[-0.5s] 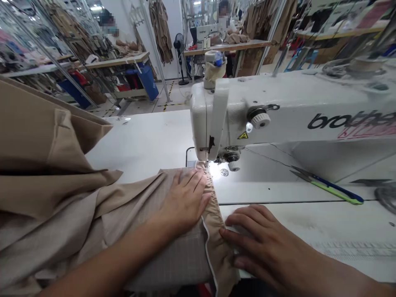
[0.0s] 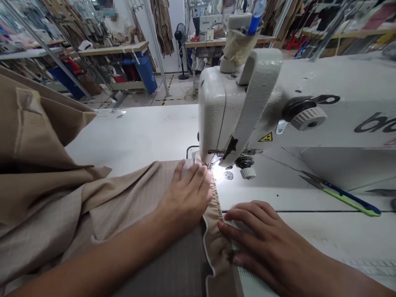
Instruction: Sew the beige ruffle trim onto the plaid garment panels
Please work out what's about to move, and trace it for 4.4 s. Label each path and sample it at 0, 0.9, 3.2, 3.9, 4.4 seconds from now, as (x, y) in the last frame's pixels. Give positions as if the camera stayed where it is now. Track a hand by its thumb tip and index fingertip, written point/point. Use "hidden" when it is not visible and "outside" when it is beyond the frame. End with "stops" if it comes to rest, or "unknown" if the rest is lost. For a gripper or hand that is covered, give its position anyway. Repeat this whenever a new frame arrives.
beige ruffle trim: (215, 231) (214, 221) (214, 249) (214, 237) (212, 216)
plaid garment panel: (142, 214) (138, 208) (150, 215) (138, 202) (143, 188)
left hand: (212, 190)/(210, 173) (219, 213)/(209, 185) outside (212, 197)/(210, 180) (212, 193)/(209, 174)
right hand: (231, 253)/(221, 231) (226, 232)/(212, 211) (240, 251)/(219, 225) (230, 244)/(217, 229) (225, 217)/(210, 199)

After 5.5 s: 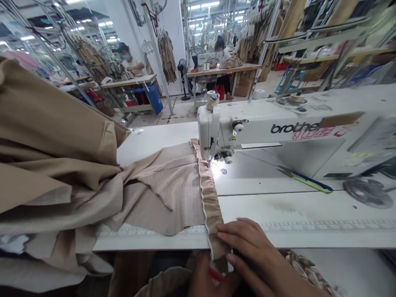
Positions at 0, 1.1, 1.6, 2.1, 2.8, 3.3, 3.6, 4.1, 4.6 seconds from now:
beige ruffle trim: (210, 202) (211, 190) (212, 204) (213, 204) (213, 200) (209, 187) (209, 189) (212, 199) (215, 203)
plaid garment panel: hidden (163, 180) (165, 174) (161, 174) (161, 173) (166, 176) (165, 175) (162, 172) (162, 171)
right hand: (238, 258)/(221, 237) (224, 228)/(214, 215) (223, 214)/(214, 201) (220, 200)/(212, 190) (220, 192)/(211, 184) (224, 174)/(219, 173) (223, 184)/(214, 181) (223, 195)/(212, 191) (220, 186)/(211, 181)

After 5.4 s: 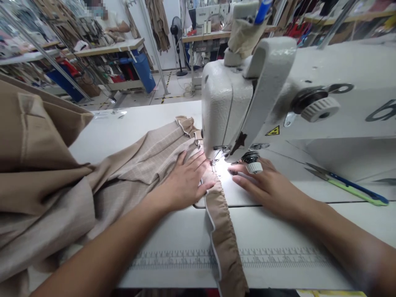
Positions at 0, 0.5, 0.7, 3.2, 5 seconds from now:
plaid garment panel: (145, 165) (144, 163) (142, 144) stops
plaid garment panel: hidden hidden hidden outside (149, 249)
left hand: (214, 182)/(210, 163) (206, 174)/(208, 160) (206, 265)/(212, 266) outside (195, 192)/(188, 172)
right hand: (236, 177)/(234, 181) outside/(246, 270) outside outside outside/(166, 281)

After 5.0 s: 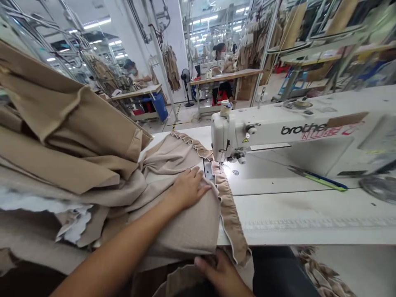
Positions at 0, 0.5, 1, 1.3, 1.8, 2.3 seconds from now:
beige ruffle trim: (225, 198) (225, 198) (225, 198) (229, 199) (229, 191) (225, 189)
plaid garment panel: (183, 221) (186, 221) (192, 231) (190, 221) (200, 203) (194, 189)
left hand: (211, 186)/(205, 173) (206, 179)/(205, 178) (213, 180)/(211, 178) (214, 185)/(210, 176) (225, 176)/(227, 174) (221, 177)/(226, 178)
right hand: (200, 262)/(193, 251) (207, 274)/(199, 258) (258, 260)/(247, 250) (227, 184)/(233, 189) (237, 183)/(233, 185) (233, 186)/(231, 182)

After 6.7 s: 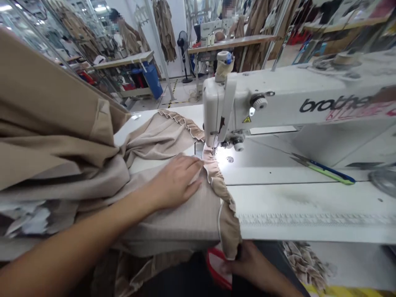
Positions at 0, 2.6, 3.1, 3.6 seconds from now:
beige ruffle trim: (218, 183) (217, 197) (218, 177) (216, 182)
plaid garment panel: (176, 210) hidden (160, 199) (165, 191)
right hand: (217, 265)/(212, 232) (241, 238)/(224, 214) (237, 233)/(223, 213) (232, 216)/(220, 196)

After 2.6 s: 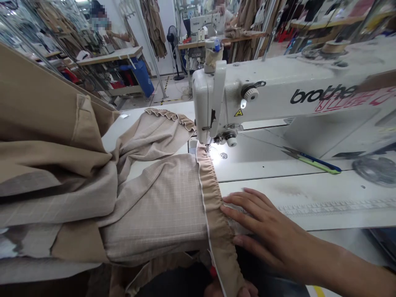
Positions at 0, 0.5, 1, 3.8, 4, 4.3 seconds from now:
beige ruffle trim: (212, 194) (212, 174) (211, 179) (212, 182) (210, 178) (213, 180)
plaid garment panel: hidden (153, 200) (159, 191) hidden (165, 198) (160, 197)
right hand: (237, 233)/(219, 210) (233, 228)/(218, 210) (227, 212)/(214, 193) (231, 211)/(218, 195) stops

